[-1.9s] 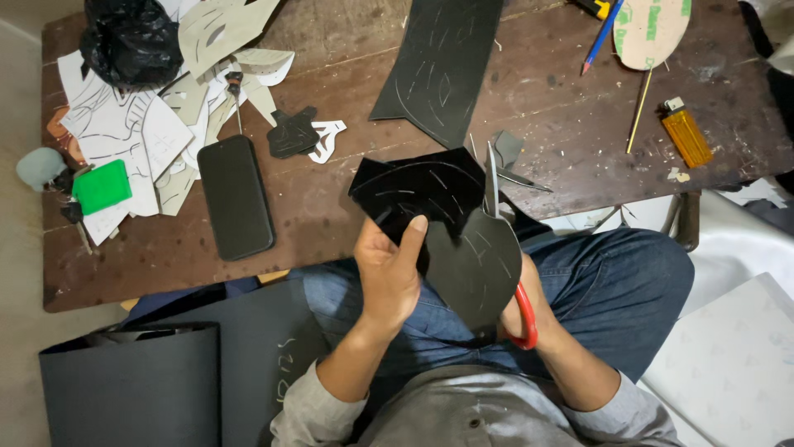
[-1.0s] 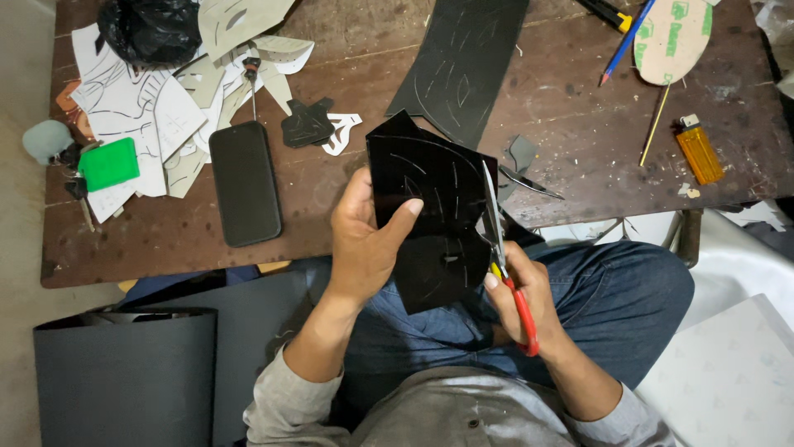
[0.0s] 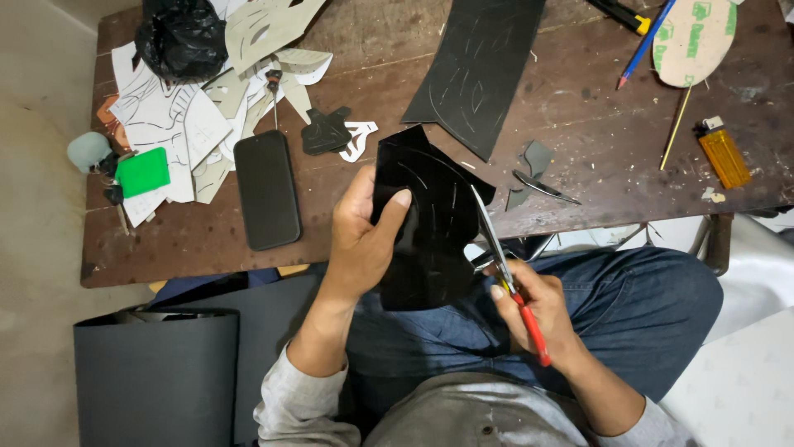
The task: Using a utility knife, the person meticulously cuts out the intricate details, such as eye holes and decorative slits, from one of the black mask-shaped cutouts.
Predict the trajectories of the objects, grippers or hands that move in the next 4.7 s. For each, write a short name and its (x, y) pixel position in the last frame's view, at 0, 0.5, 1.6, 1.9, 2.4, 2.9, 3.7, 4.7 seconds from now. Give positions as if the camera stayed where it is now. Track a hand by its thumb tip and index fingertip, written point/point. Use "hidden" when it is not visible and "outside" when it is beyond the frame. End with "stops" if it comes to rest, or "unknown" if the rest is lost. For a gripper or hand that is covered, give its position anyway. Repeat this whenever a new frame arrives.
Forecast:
red and yellow handled scissors: (505, 273) (513, 271) (503, 283) (503, 280) (507, 279) (507, 278) (514, 277) (529, 281)
black mask-shaped sheet: (429, 226) (449, 249) (417, 271) (418, 271) (430, 292) (427, 295) (375, 189) (348, 113)
left hand: (408, 187)/(411, 175) (434, 217)/(437, 210) (424, 222)/(437, 192) (425, 227)/(435, 200) (452, 244)/(469, 219) (452, 247)/(468, 216) (352, 141)/(340, 115) (385, 81)/(386, 62)
right hand: (497, 288)/(487, 274) (498, 279)/(491, 265) (494, 295)/(487, 281) (493, 294)/(491, 278) (500, 292)/(494, 281) (498, 294)/(495, 284) (504, 292)/(496, 282) (513, 301)/(507, 279)

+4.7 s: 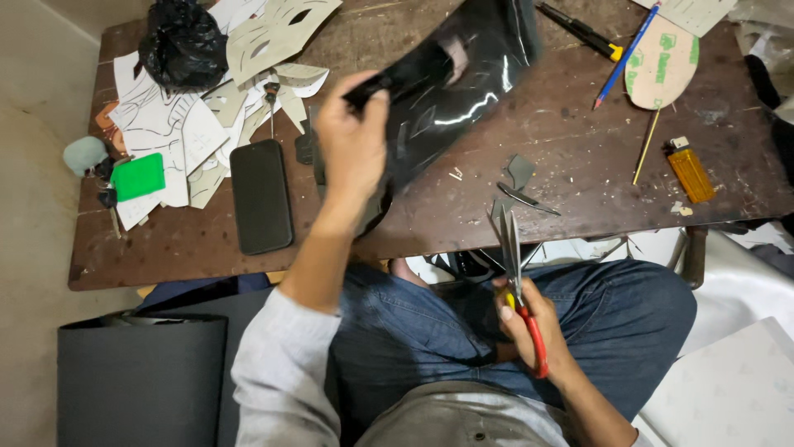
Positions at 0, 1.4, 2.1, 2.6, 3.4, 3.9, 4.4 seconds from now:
red and yellow handled scissors: (516, 289) (506, 283) (500, 281) (498, 280) (494, 279) stops
black mask-shaped sheet: (453, 81) (403, 156) (391, 185) (386, 185) (389, 188) (390, 191) (385, 186)
left hand: (381, 95)/(382, 77) (424, 235)/(423, 248) (461, 217)/(448, 205) (464, 215)/(448, 206) (459, 213)/(445, 204) (454, 211)/(437, 197) (435, 203)/(428, 187)
right hand: (501, 308)/(495, 287) (498, 297)/(482, 279) (480, 310)/(476, 258) (479, 310)/(474, 259) (487, 294)/(472, 274) (490, 299)/(474, 280) (481, 296)/(473, 283)

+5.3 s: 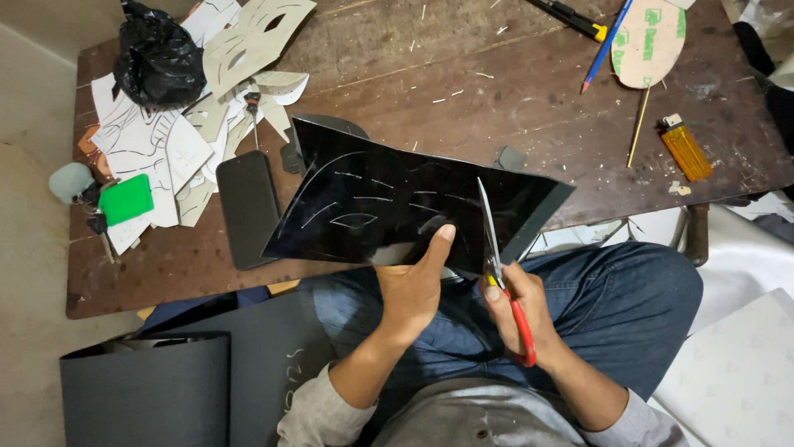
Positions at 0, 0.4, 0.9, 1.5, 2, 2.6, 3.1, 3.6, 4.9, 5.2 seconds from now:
black mask-shaped sheet: (399, 205) (397, 204) (388, 195) (402, 195) (411, 204) (409, 207) (411, 204) (426, 209) (441, 189) (447, 189)
left hand: (455, 230)/(438, 213) (448, 232)/(440, 214) (435, 237)/(426, 214) (442, 245)/(429, 215) (452, 256)/(446, 234) (448, 260)/(443, 227) (431, 233)/(426, 220) (441, 245)/(441, 231) (428, 233)/(430, 222) (428, 237)/(434, 228)
right hand: (492, 288)/(480, 282) (496, 292)/(480, 280) (496, 297)/(483, 283) (502, 313)/(475, 274) (500, 291)/(487, 275) (504, 290)/(488, 272) (499, 301)/(480, 274) (504, 295)/(487, 280) (496, 303)/(476, 274) (495, 309)/(476, 279)

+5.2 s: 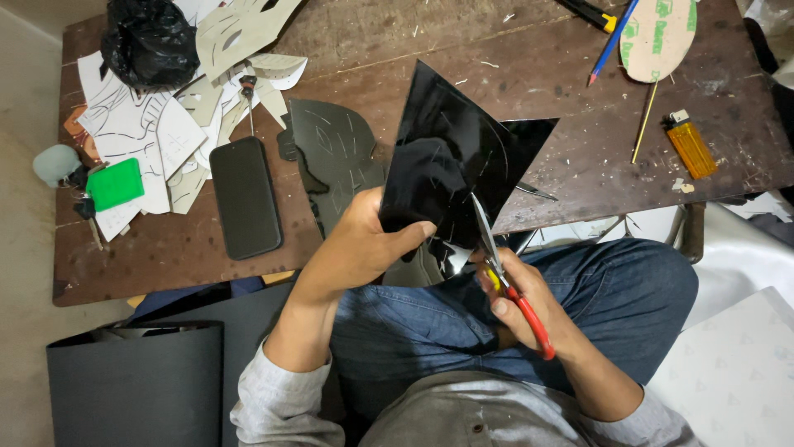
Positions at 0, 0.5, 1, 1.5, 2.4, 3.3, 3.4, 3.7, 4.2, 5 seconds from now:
red and yellow handled scissors: (501, 276) (502, 273) (509, 264) (530, 265) (523, 248) (521, 253) (520, 253) (509, 260) (504, 263) (499, 269)
black mask-shaped sheet: (447, 180) (443, 183) (443, 197) (455, 210) (473, 221) (455, 229) (451, 228) (442, 221) (430, 223) (430, 228)
left hand: (426, 230)/(432, 221) (431, 234)/(431, 221) (458, 235)/(455, 204) (438, 211)/(435, 193) (448, 231)/(447, 223) (430, 225)/(432, 220) (429, 218)/(432, 211) (422, 206)/(418, 193) (414, 207)/(411, 182) (396, 193)/(407, 177)
right hand: (492, 303)/(473, 273) (496, 291)/(475, 269) (500, 287)/(475, 274) (507, 294)/(493, 293) (499, 277)/(504, 231) (497, 265)/(492, 248) (497, 262)/(490, 250) (492, 272)/(489, 263) (494, 279)/(486, 265) (487, 282)/(481, 273)

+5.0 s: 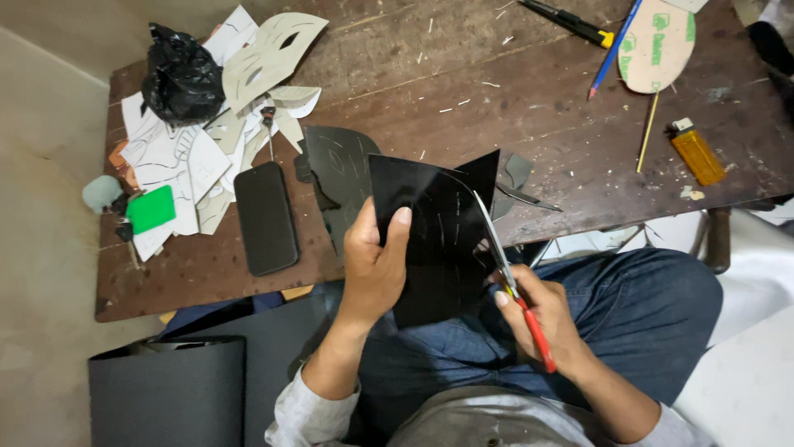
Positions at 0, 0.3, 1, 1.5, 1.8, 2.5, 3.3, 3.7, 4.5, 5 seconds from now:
red and yellow handled scissors: (510, 281) (514, 276) (511, 286) (512, 290) (512, 293) (515, 289) (517, 290) (542, 285) (522, 276) (496, 286)
black mask-shaped sheet: (437, 242) (449, 257) (434, 263) (419, 270) (415, 275) (427, 300) (428, 320) (452, 255) (468, 175) (394, 154)
left hand: (403, 210)/(414, 194) (424, 228)/(433, 230) (416, 229)/(424, 233) (415, 226)/(397, 249) (416, 228)/(399, 250) (439, 248)/(435, 261) (458, 273)/(452, 284) (434, 239)/(440, 230) (418, 247)/(409, 219) (449, 231)/(444, 221)
right hand: (498, 294)/(492, 285) (501, 287)/(497, 274) (500, 300)/(491, 285) (500, 303)/(491, 289) (503, 308)/(494, 294) (504, 299)/(499, 288) (502, 300)/(498, 290) (525, 305)/(512, 291) (507, 295)/(498, 269) (483, 326)/(475, 274)

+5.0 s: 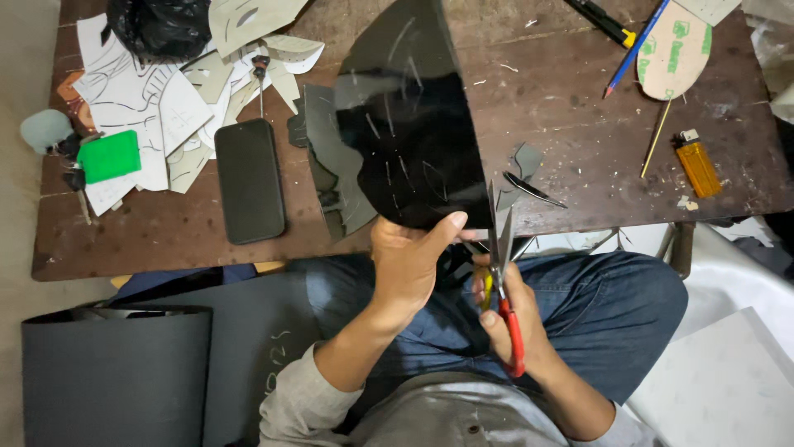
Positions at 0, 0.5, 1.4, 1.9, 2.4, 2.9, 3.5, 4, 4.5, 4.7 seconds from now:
red and yellow handled scissors: (499, 276) (499, 275) (496, 273) (507, 259) (522, 256) (519, 260) (527, 253) (549, 263) (588, 185) (607, 143)
black mask-shaped sheet: (412, 124) (423, 136) (426, 137) (444, 163) (463, 204) (466, 220) (472, 230) (439, 197) (418, 127) (418, 127)
left hand: (461, 214)/(456, 204) (475, 223)/(474, 226) (471, 224)/(469, 219) (482, 250)/(472, 240) (466, 291)/(461, 281) (475, 299)/(470, 298) (477, 308)/(473, 302) (440, 279)/(427, 249) (387, 161)/(339, 110) (529, 209)/(517, 136)
right hand: (486, 316)/(475, 262) (484, 309)/(474, 256) (486, 301)/(472, 265) (496, 281)/(478, 277) (513, 287)/(492, 256) (507, 280)/(498, 270) (516, 272)/(505, 265) (533, 279)/(523, 258) (566, 214)/(603, 167) (576, 161)/(617, 126)

